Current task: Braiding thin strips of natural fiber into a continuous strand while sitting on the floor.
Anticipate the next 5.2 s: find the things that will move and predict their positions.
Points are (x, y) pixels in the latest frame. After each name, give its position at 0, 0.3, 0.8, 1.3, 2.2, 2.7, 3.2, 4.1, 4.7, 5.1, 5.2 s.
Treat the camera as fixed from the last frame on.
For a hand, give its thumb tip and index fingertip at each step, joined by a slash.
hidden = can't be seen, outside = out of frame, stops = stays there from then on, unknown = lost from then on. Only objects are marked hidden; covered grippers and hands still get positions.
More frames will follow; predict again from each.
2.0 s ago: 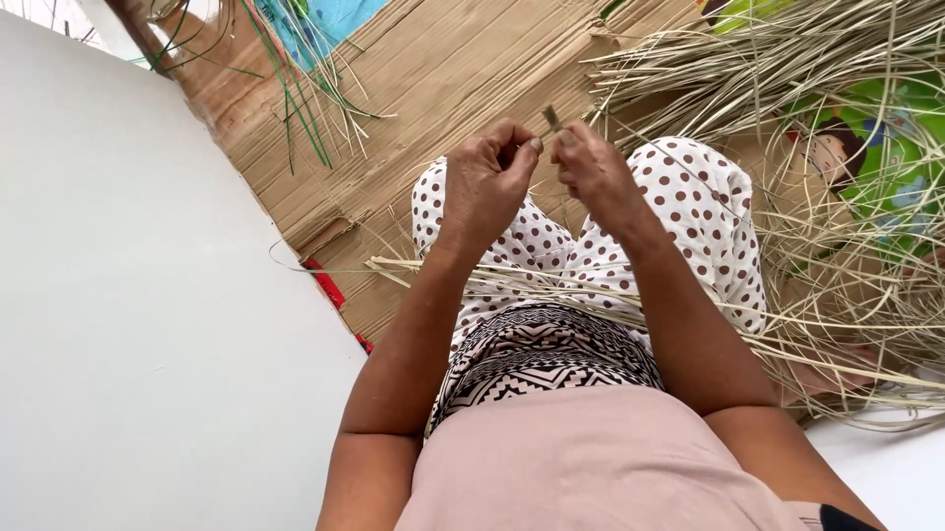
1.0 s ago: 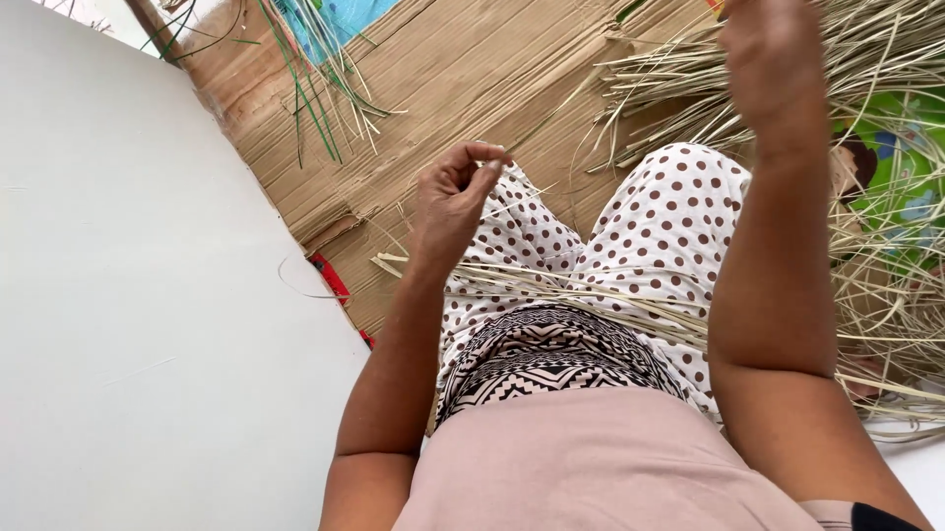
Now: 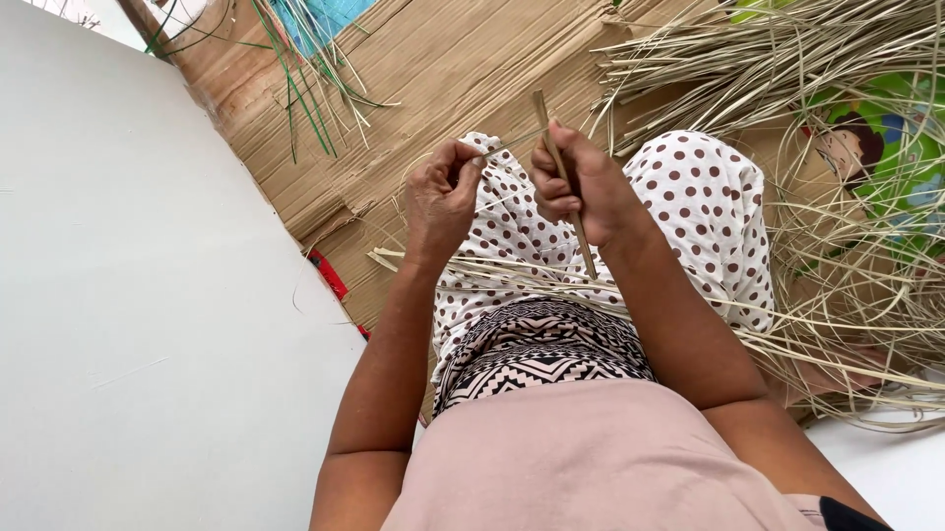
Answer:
flat bamboo scraper stick: (567, 186) (571, 173) (561, 189) (596, 178) (563, 203) (574, 188) (564, 196) (708, 32) (563, 193) stops
single pale fiber strip: (511, 142) (533, 135) (528, 152) (508, 156) (523, 155) (494, 142) (532, 157) (512, 167) (525, 159) (533, 163) (534, 164)
left hand: (478, 164)/(485, 165) (493, 181)/(493, 155) (515, 161)/(521, 158) (455, 187)/(462, 184) (506, 157)/(511, 163) (489, 156)/(496, 154) (527, 164)/(534, 163) (488, 195)/(495, 199) (519, 164)/(526, 165) (529, 170)/(537, 170) (527, 170)/(535, 172)
right hand: (556, 115)/(555, 160) (557, 118)/(560, 160) (539, 136)/(548, 178) (586, 109)/(589, 158) (548, 140)/(551, 182) (547, 183)/(542, 190) (539, 155)/(540, 150) outside (528, 162)/(525, 154) (535, 162)/(542, 160) (539, 160)/(545, 159)

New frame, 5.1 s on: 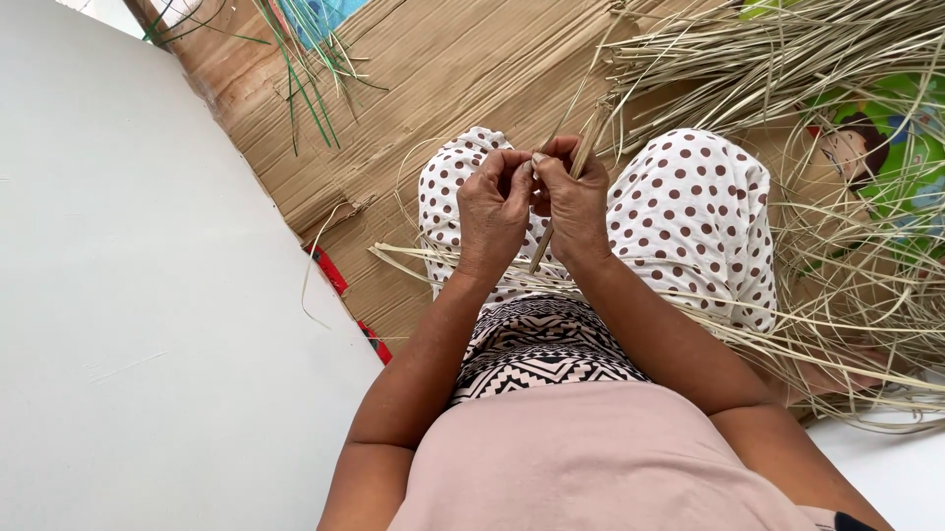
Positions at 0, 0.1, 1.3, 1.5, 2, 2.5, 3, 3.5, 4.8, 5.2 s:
flat bamboo scraper stick: (565, 189) (565, 190) (542, 176) (545, 175) (584, 180) (537, 176) (547, 182) (566, 187) (611, 161) (555, 204)
single pale fiber strip: (534, 156) (536, 157) (521, 154) (523, 156) (519, 158) (507, 159) (509, 160) (529, 156) (494, 170) (493, 150)
left hand: (531, 164)/(539, 164) (529, 164)/(537, 166) (514, 161)/(513, 159) (514, 172)/(520, 173) (474, 196)/(476, 197) (499, 171)/(505, 161) (481, 171)/(491, 175) (515, 168)/(524, 168) (484, 191)/(491, 192) (486, 161)/(490, 161)
right hand: (537, 156)/(544, 154) (541, 153)/(547, 152) (516, 157)/(530, 192) (522, 158)/(540, 196) (566, 116)/(577, 164) (506, 158)/(515, 190) (530, 171)/(536, 185) (535, 153)/(527, 154) (616, 101)/(583, 128) (554, 171)/(538, 165)

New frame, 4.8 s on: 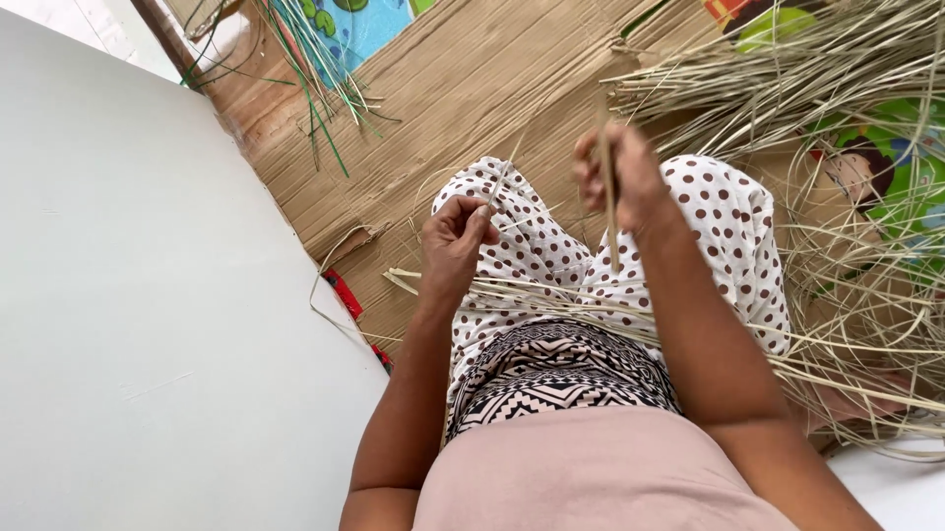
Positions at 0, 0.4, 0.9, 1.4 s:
flat bamboo scraper stick: (608, 180) (556, 223) (530, 190) (539, 195)
left hand: (486, 212)/(492, 213) (487, 184)/(491, 183) (496, 189)/(502, 191) (491, 206)/(496, 208)
right hand: (610, 124)/(580, 150) (553, 191)/(539, 186) (533, 186)/(528, 208) (526, 175)/(546, 208)

